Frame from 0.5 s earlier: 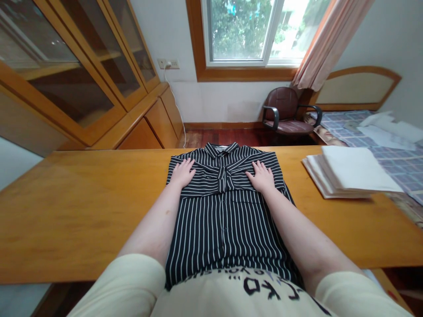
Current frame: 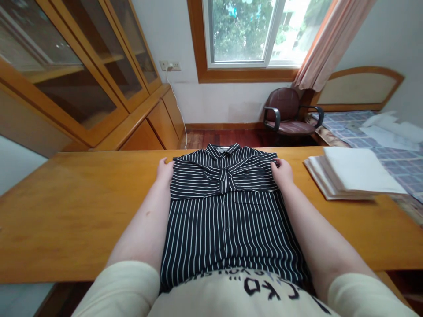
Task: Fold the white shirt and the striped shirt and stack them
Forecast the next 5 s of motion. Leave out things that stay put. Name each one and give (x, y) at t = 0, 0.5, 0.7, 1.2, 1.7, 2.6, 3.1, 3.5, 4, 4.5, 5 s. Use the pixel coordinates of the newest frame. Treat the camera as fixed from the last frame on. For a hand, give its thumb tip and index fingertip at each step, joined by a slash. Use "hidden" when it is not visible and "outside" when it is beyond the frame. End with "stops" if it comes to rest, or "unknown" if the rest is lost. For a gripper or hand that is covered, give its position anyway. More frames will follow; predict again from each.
black shirt with white stripes: (227, 211) (227, 211) (228, 211) (228, 210) (229, 223) (230, 212) (229, 212) (229, 213) stops
left hand: (175, 161)/(168, 157) (178, 162)/(171, 158) (180, 163)/(177, 163) (174, 159)/(174, 160) (165, 190)/(169, 187) (180, 169)/(182, 169) (169, 167)/(173, 167) (177, 169)/(178, 171) (186, 187)/(185, 177) (178, 182)/(178, 182) (167, 179)/(168, 176)
right hand: (271, 162)/(272, 159) (275, 154)/(273, 160) (271, 157)/(271, 159) (284, 155)/(283, 156) (297, 178)/(297, 178) (276, 165)/(273, 162) (288, 165)/(285, 164) (279, 166)/(279, 169) (279, 172)/(279, 172) (287, 171)/(286, 171) (293, 170)/(286, 172)

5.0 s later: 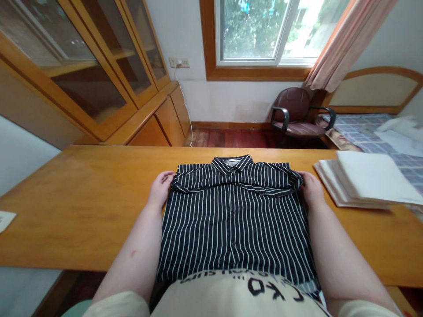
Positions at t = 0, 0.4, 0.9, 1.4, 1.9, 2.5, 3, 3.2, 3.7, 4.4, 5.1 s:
left hand: (173, 175)/(174, 173) (180, 179)/(179, 173) (175, 179)/(178, 179) (204, 172)/(200, 171) (202, 177)/(201, 177) (209, 197)/(209, 189) (209, 211)/(216, 211) (207, 216)/(210, 209) (172, 185)/(170, 183) (173, 189)/(172, 190) (180, 166)/(179, 159)
right hand: (303, 173)/(295, 174) (295, 176)/(294, 177) (300, 174)/(297, 181) (257, 169)/(260, 167) (265, 173)/(264, 173) (265, 197)/(263, 190) (262, 215)/(261, 212) (272, 208)/(270, 205) (297, 188)/(298, 191) (291, 193)/(292, 199) (287, 165)/(287, 170)

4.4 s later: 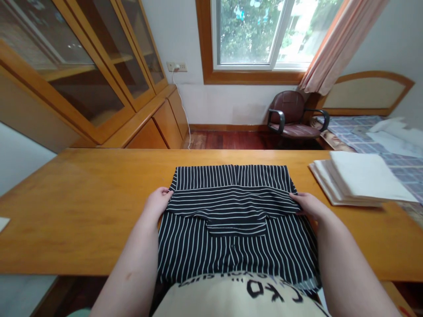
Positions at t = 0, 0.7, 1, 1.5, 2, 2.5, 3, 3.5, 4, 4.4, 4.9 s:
black shirt with white stripes: (235, 221) (234, 219) (234, 219) (234, 219) (234, 219) (234, 219) (234, 217) (234, 208) (235, 207) (235, 207) (235, 219)
left hand: (172, 191)/(171, 193) (179, 169)/(177, 162) (179, 169)/(178, 162) (225, 177)/(223, 167) (196, 173)/(190, 164) (175, 181)/(173, 175) (200, 191)/(197, 179) (197, 173)/(195, 168) (190, 160)/(187, 159) (187, 159)/(186, 158) (198, 200)/(197, 201)
right hand: (287, 193)/(289, 199) (284, 166)/(283, 171) (283, 167)/(285, 166) (231, 178)/(232, 166) (267, 175)/(272, 165) (288, 180)/(294, 174) (257, 193)/(260, 180) (267, 167)/(270, 165) (275, 157)/(275, 161) (280, 161)/(279, 159) (276, 198)/(272, 193)

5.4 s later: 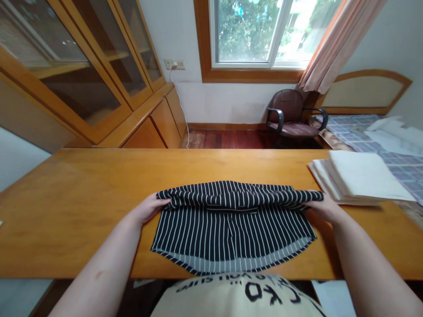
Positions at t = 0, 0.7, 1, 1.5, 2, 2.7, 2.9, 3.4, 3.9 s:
black shirt with white stripes: (235, 225) (234, 231) (232, 206) (232, 192) stops
left hand: (172, 200)/(177, 196) (165, 228)/(171, 223) (178, 204)/(180, 203) (171, 196)/(175, 192) unknown

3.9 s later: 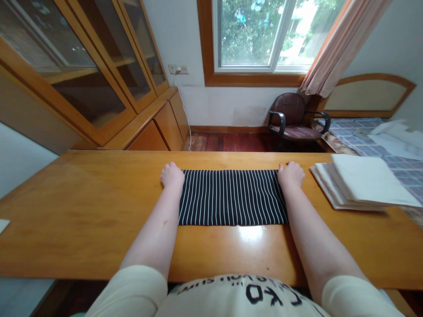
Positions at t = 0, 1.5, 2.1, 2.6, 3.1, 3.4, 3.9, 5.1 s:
left hand: (181, 168)/(177, 164) (193, 177)/(187, 168) (193, 177)/(187, 168) (193, 177)/(186, 169) (192, 176)/(185, 168) (226, 193)/(225, 178) (204, 199)/(197, 186) (170, 200)/(165, 193)
right hand: (279, 164)/(284, 164) (272, 177)/(277, 169) (240, 184)/(248, 170) (262, 198)/(267, 184) (281, 199)/(290, 188) (254, 193)/(257, 179) (254, 190)/(258, 178) (218, 230)/(217, 206)

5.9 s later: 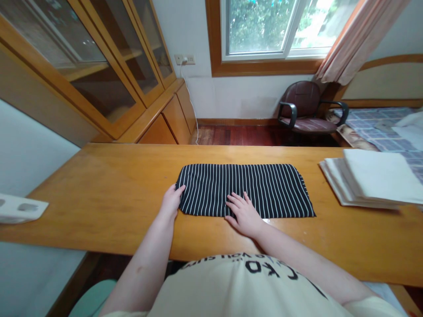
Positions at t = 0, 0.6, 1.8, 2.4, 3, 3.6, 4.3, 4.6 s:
black shirt with white stripes: (241, 188) (262, 183) (261, 190) (262, 191) (262, 190) (261, 189) stops
left hand: (185, 185)/(185, 182) (257, 197)/(261, 191) (225, 209)/(227, 198) (224, 208)/(227, 207) (229, 211)/(231, 208) (227, 210)/(230, 210) (227, 210)/(230, 209) (223, 172)/(225, 166)
right hand: (226, 216)/(224, 203) (268, 184)/(248, 178) (272, 166)/(270, 169) (266, 169)/(266, 173) (257, 168)/(263, 174) (264, 161)/(265, 165) (261, 188)/(264, 193) (256, 190)/(261, 197)

